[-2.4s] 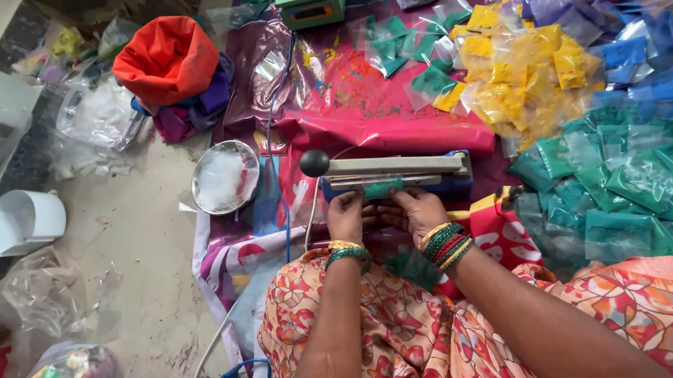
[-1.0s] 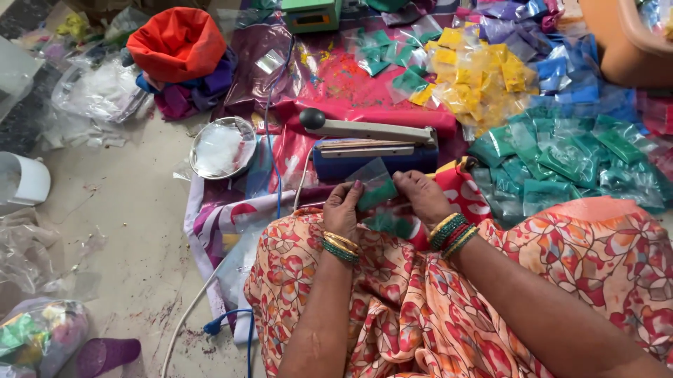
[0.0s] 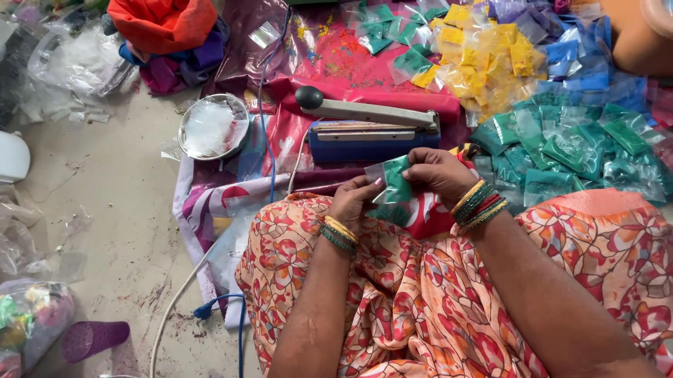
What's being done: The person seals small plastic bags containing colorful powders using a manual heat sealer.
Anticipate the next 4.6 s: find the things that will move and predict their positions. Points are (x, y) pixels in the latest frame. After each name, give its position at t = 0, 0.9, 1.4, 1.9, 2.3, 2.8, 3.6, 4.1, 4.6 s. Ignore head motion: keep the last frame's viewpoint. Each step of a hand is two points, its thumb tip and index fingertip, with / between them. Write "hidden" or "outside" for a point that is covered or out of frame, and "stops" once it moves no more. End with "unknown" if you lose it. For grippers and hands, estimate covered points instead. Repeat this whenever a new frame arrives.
small green powder bag: (390, 180) (566, 109) hidden hidden hidden hidden hidden hidden hidden
small green powder bag: hidden (394, 211) (398, 204) (399, 178) (396, 181) (400, 178) (363, 161) (375, 147) (380, 143)
left hand: (380, 183)/(382, 181) (390, 195)/(380, 192) (391, 198)/(385, 193) (381, 179)/(381, 175) (389, 182)/(387, 170) (388, 183)/(387, 176) (325, 128)/(302, 119) (353, 75)/(325, 64) (353, 92)/(324, 92)
right hand: (407, 174)/(406, 171) (576, 120)/(592, 105) (438, 184)/(430, 164) (416, 173)/(412, 169) (413, 175)/(410, 171) (411, 166)/(408, 165) (373, 166)/(369, 167) (379, 148)/(378, 146) (386, 142)/(383, 143)

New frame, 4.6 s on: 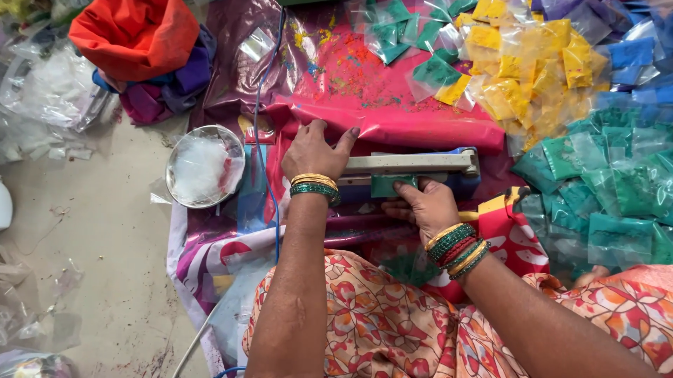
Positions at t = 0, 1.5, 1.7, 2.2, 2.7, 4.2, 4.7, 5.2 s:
small green powder bag: (392, 185) (397, 184) (396, 188) (395, 186) (395, 186) (429, 245) stops
left hand: (357, 131)/(323, 130) (354, 185)/(344, 181) (378, 188)/(371, 188) (382, 186)/(378, 186) (382, 190)/(377, 188) (408, 243)/(408, 238) (413, 243)/(414, 240) (407, 241)/(406, 239)
right hand: (400, 183)/(396, 183) (408, 189)/(405, 189) (414, 185)/(404, 183) (411, 180)/(406, 177) (409, 185)/(404, 175) (444, 230)/(437, 228) (450, 227)/(449, 226) (448, 228)/(448, 228)

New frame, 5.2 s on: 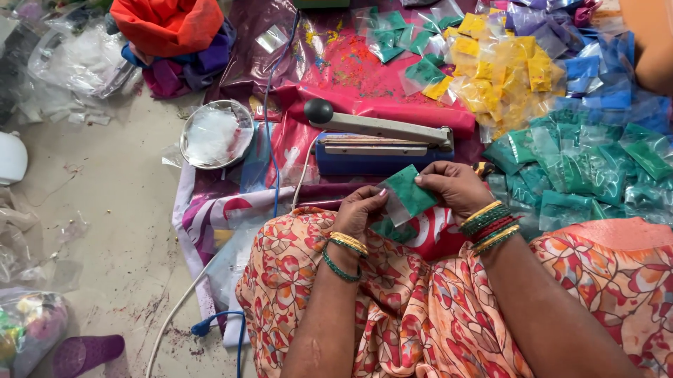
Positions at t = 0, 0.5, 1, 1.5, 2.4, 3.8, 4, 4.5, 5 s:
small green powder bag: (407, 194) (395, 210) hidden hidden hidden hidden hidden hidden hidden
small green powder bag: hidden hidden (395, 220) (396, 213) (396, 197) (382, 178) (372, 173) (369, 158) (364, 155)
left hand: (385, 193)/(384, 192) (377, 189)/(379, 189) (376, 211)/(384, 204) (374, 216)/(390, 208) (387, 202)/(387, 192) (364, 179)/(361, 174) (331, 140)/(309, 130) (358, 79)/(328, 70) (361, 82)/(327, 80)
right hand: (419, 179)/(419, 180) (409, 198)/(405, 189) (542, 139)/(554, 116) (412, 215)/(390, 199) (406, 204)/(406, 207) (393, 189)/(388, 182) (385, 179)/(380, 176) (377, 162)/(375, 162) (374, 160)/(372, 160)

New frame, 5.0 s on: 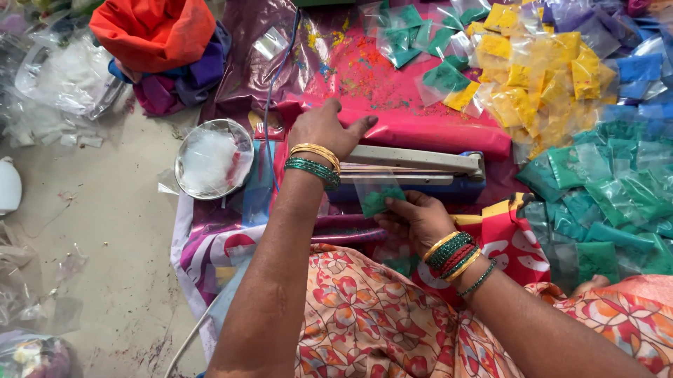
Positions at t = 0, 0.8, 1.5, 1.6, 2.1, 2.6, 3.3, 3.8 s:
small green powder bag: (380, 195) (399, 185) (405, 186) (405, 186) (405, 186) (404, 194) (407, 200) (413, 233)
left hand: (374, 118)/(333, 113) (355, 110)/(328, 118) (362, 115)/(323, 94) (363, 118)/(323, 97) (347, 123)/(310, 95) (380, 192)/(378, 194) (392, 205)/(387, 195) (394, 226)/(394, 227)
right hand: (391, 200)/(388, 198) (407, 186)/(403, 183) (417, 208)/(420, 203) (417, 217)/(416, 209) (408, 206)/(408, 201) (417, 190)/(411, 193) (417, 198)/(415, 193) (441, 220)/(435, 218)

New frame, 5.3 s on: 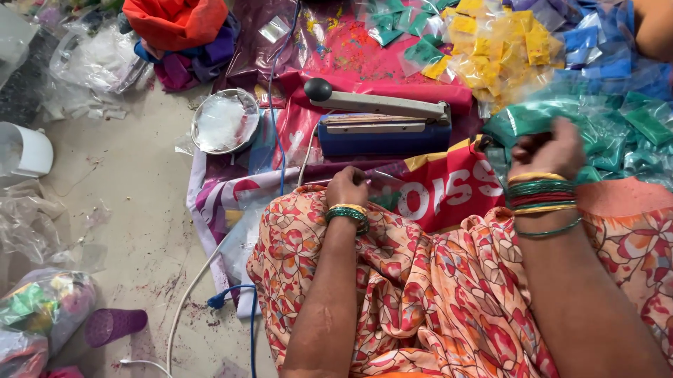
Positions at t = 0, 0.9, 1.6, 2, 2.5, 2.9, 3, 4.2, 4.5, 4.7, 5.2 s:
blue heat sealer with lever: (383, 123) (383, 123) (383, 123) (383, 123) (383, 123) (383, 123) (383, 123) (383, 123) (396, 120) (396, 124) (399, 126)
small green powder bag: (383, 196) (382, 189) (395, 181) (396, 178) (397, 170) (403, 168) (405, 172) (379, 145) (385, 136) stops
left hand: (368, 178)/(361, 175) (368, 183)/(364, 181) (387, 180)/(388, 177) (385, 175)/(386, 177) (384, 172)/(385, 171) (389, 171)/(395, 169) (385, 169)/(391, 167) (349, 49)/(321, 33) (365, 69)/(336, 58) (363, 73)/(332, 63) (360, 78)/(332, 70)
right hand: (555, 123)/(545, 130) (392, 200)/(390, 181) (406, 181)/(406, 178) (406, 172)/(408, 171) (413, 168)/(412, 165) (420, 167)/(418, 166) (421, 163)/(421, 161) (386, 148)/(384, 147) (390, 138)/(389, 135) (391, 137)/(390, 133) (389, 144)/(389, 143)

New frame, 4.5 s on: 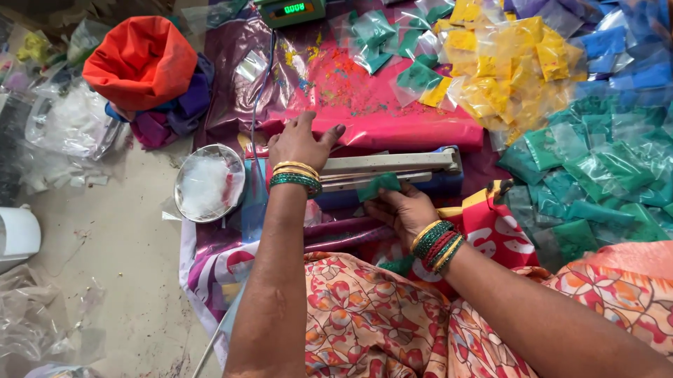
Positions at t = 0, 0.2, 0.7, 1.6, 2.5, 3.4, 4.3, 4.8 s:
small green powder bag: (377, 186) (379, 186) (382, 186) (382, 186) (384, 194) (382, 233) (392, 245) (393, 243)
left hand: (342, 126)/(309, 113) (340, 129)/(306, 118) (339, 132)/(308, 122) (320, 130)/(276, 115) (368, 195)/(362, 193) (371, 231)/(370, 224) (357, 235)/(376, 233) (375, 235)/(381, 236)
right hand: (382, 191)/(381, 185) (384, 190)/(382, 184) (382, 199)/(383, 195) (384, 206)/(388, 198) (394, 192)/(390, 187) (397, 231)/(394, 227) (404, 240)/(402, 236) (402, 240)/(400, 237)

